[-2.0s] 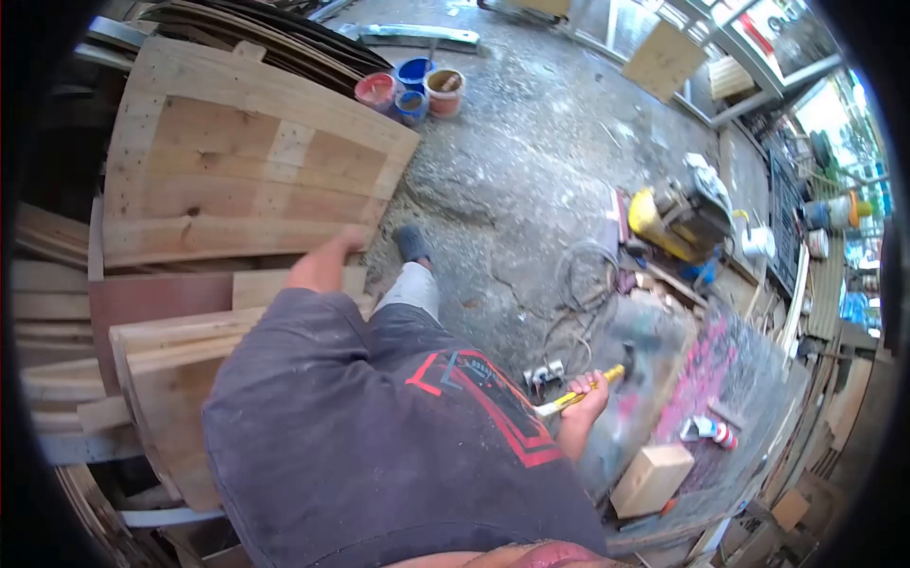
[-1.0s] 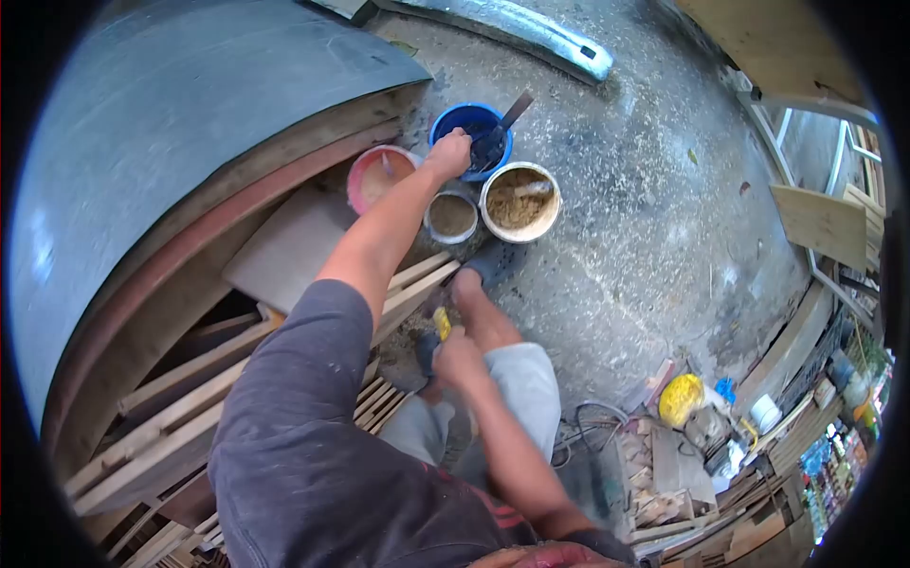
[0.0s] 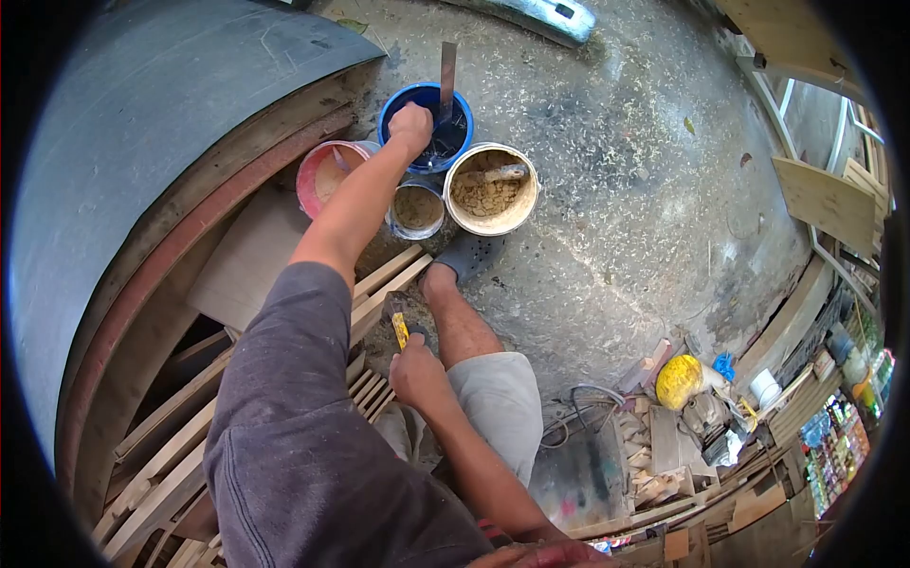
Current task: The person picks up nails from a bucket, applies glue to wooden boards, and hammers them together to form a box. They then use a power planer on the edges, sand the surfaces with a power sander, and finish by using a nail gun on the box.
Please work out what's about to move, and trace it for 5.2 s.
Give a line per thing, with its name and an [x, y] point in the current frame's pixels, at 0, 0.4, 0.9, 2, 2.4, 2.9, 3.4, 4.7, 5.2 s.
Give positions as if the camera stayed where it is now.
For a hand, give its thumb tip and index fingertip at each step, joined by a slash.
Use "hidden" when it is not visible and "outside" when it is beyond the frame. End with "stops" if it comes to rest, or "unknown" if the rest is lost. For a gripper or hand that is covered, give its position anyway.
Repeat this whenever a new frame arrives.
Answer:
yellow-handled claw hammer: [401, 332] [397, 338] [389, 342] [474, 544] [465, 564] [511, 557] [513, 567] stops
left hand: [417, 115]/[416, 118] [405, 118]/[415, 111] [397, 108]/[407, 114] [482, 564]/[476, 559] outside/[524, 564] [548, 564]/[554, 562] stops
right hand: [400, 356]/[414, 349] [401, 363]/[411, 354] [395, 369]/[402, 360] [479, 543]/[477, 536] [468, 563]/[465, 562] [510, 554]/[513, 555] [540, 567]/[541, 563] [530, 567]/outside [530, 567]/outside

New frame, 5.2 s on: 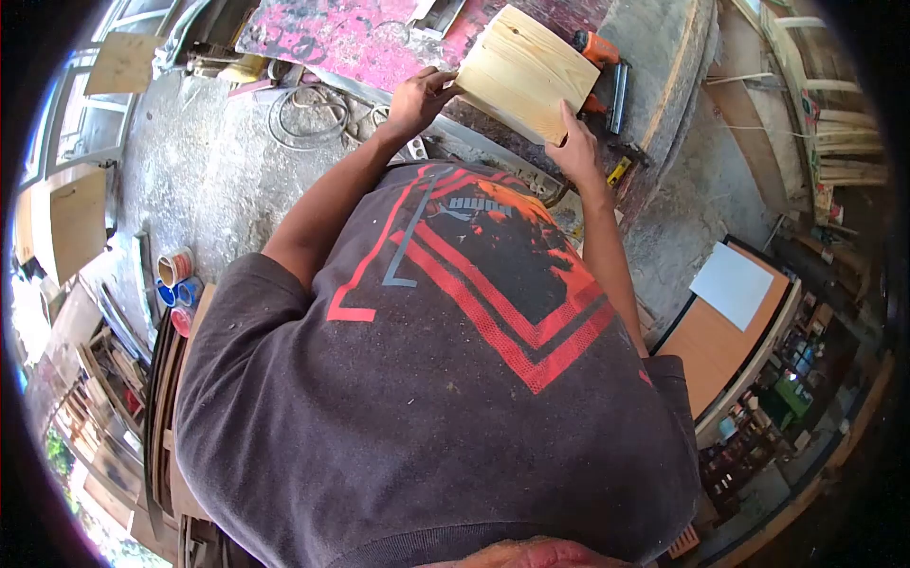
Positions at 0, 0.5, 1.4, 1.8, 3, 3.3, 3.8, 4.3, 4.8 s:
left hand: [461, 91]/[457, 77] [461, 90]/[458, 79] [506, 31]/[492, 26] [502, 33]/[492, 29] [487, 24]/[474, 18] [494, 22]/[485, 15] [488, 21]/[479, 17] [471, 70]/[453, 63] [467, 90]/[465, 83]
right hand: [550, 141]/[567, 100] [549, 141]/[565, 104] [547, 138]/[560, 101] [551, 138]/[563, 99] [554, 146]/[563, 122] [555, 144]/[561, 122] [554, 144]/[563, 123] [554, 144]/[568, 127] [559, 144]/[577, 132]

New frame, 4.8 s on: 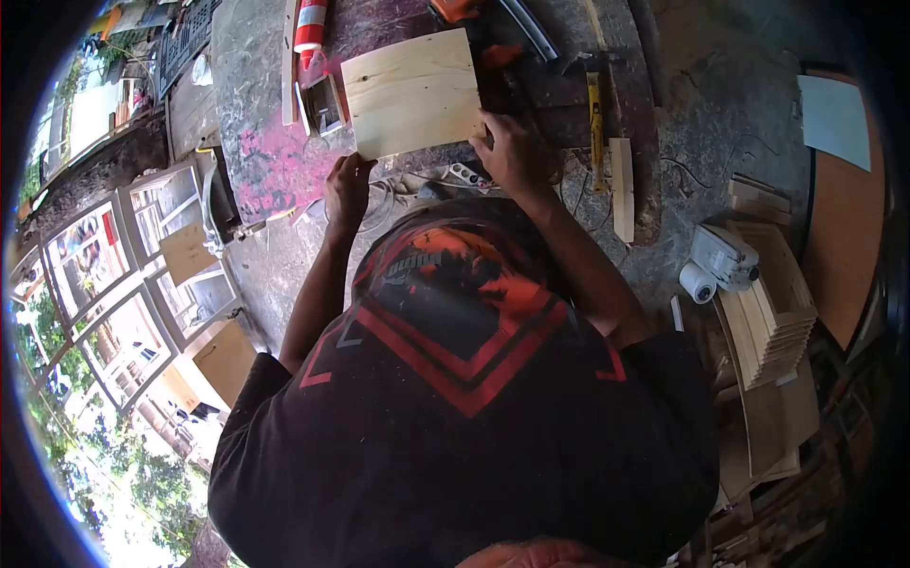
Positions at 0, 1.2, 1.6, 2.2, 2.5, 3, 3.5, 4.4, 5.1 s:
left hand: [371, 161]/[366, 157] [361, 170]/[357, 156] [361, 169]/[357, 158] [362, 169]/[358, 158] [361, 167]/[357, 158] [362, 168]/[360, 159] [365, 170]/[359, 158] [382, 210]/[389, 207] [439, 216]/[445, 205]
right hand: [474, 139]/[481, 111] [468, 99]/[481, 88] [459, 103]/[472, 93] [460, 101]/[472, 91] [467, 141]/[449, 108] [476, 139]/[460, 114] [477, 139]/[458, 116] [473, 140]/[456, 115] [486, 141]/[468, 114]

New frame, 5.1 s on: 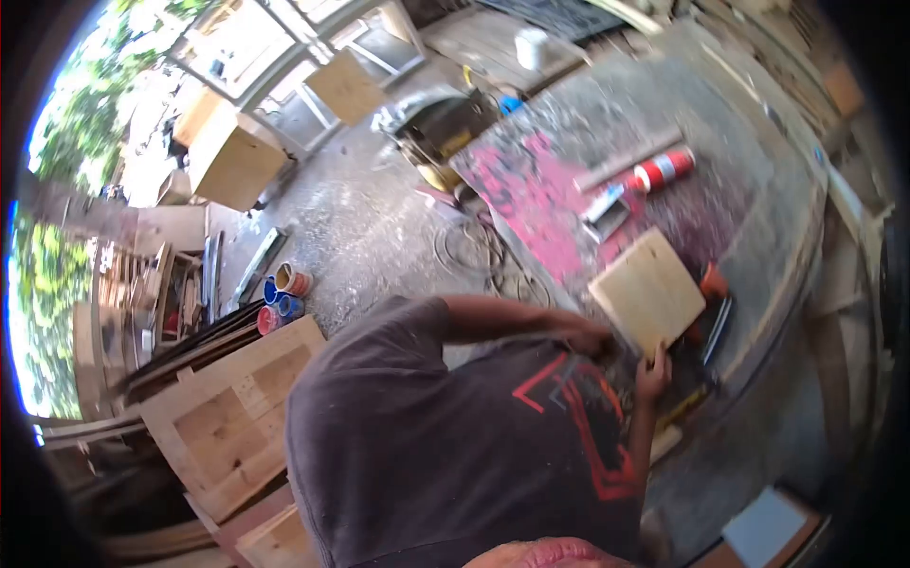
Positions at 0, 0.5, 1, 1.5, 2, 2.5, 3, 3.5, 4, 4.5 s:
yellow-handled claw hammer: [678, 409] [678, 409] [678, 409] [678, 409] [678, 409] [678, 409] [688, 400] [699, 397] [656, 378] [648, 364]
left hand: [595, 365]/[601, 363] [643, 331]/[647, 329] [644, 337]/[654, 337] [653, 326]/[653, 330] [651, 328]/[653, 331] [655, 328]/[655, 328] [654, 329]/[654, 331] [638, 314]/[638, 315] stops
right hand: [648, 360]/[661, 339] [646, 364]/[661, 342] [647, 361]/[658, 343] [645, 358]/[660, 341] [585, 394]/[618, 400] outside [668, 411]/[682, 412] [688, 399]/[700, 399] [646, 388]/[651, 384] [637, 376]/[658, 364]

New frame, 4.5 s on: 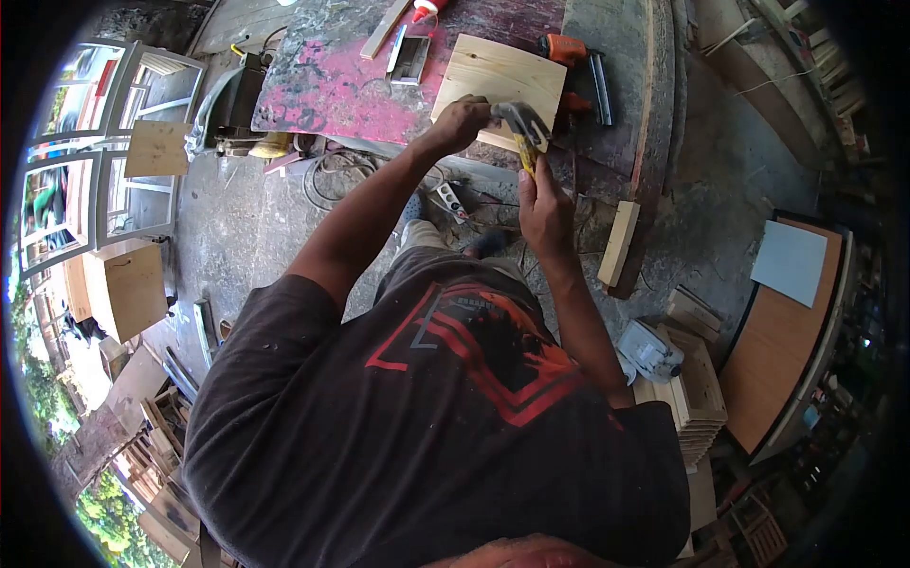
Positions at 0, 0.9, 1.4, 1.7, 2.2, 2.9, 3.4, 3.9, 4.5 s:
yellow-handled claw hammer: [528, 156] [529, 152] [540, 159] [521, 160] [576, 130] [565, 119] [547, 117] stops
pale wooden box: [499, 92] [499, 92] [499, 92] [499, 92] [502, 91] [503, 99] [476, 106] stops
left hand: [488, 121]/[492, 120] [480, 128]/[499, 98] [484, 121]/[494, 109] [486, 121]/[496, 108] [453, 94]/[446, 88] [487, 49]/[482, 45] [448, 47]/[452, 46] [442, 51]/[453, 60] [467, 39]/[469, 27]
right hand: [524, 176]/[541, 150] [525, 170]/[537, 152] [527, 176]/[539, 156] [512, 173]/[523, 162] [556, 119]/[573, 125] [543, 112]/[558, 117] [522, 114]/[542, 119] stops

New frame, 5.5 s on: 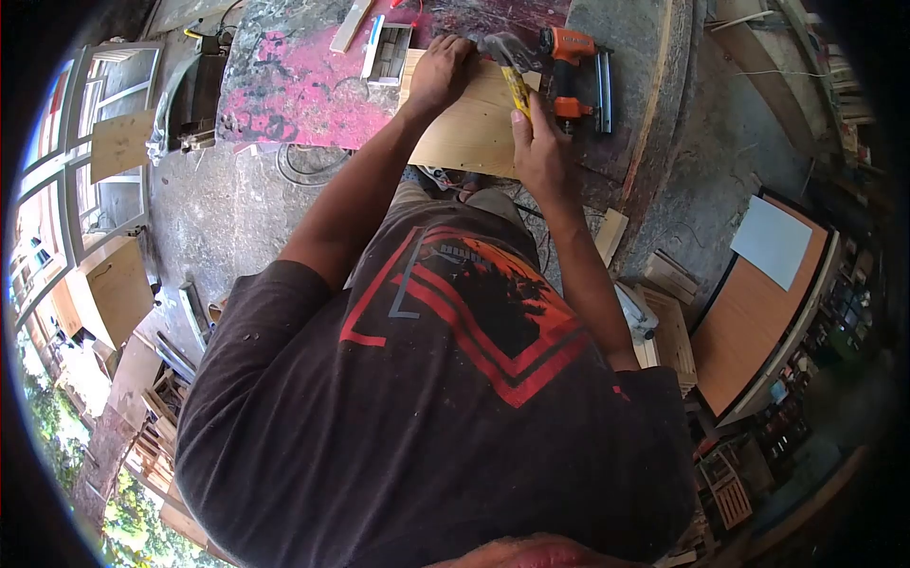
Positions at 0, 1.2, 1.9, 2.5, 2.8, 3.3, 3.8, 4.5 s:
yellow-handled claw hammer: [520, 99] [512, 84] [622, 158] [601, 186] [601, 186] [601, 186] [601, 186] hidden
pale wooden box: [468, 116] [468, 116] [468, 116] [462, 130] [420, 211] [369, 361] [335, 361] [241, 398]
left hand: [477, 60]/[472, 53] [459, 55]/[464, 41] [385, 40]/[389, 35] [402, 122]/[390, 129] [365, 209]/[366, 211] [325, 331]/[328, 322] [256, 374]/[256, 370] [236, 366]/[253, 360]
right hand: [517, 116]/[529, 94] [509, 104]/[517, 91] [618, 159]/[631, 157] [496, 134]/[520, 138] [478, 215]/[476, 194] [405, 353]/[401, 333] [358, 358]/[360, 346] [256, 399]/[259, 384]

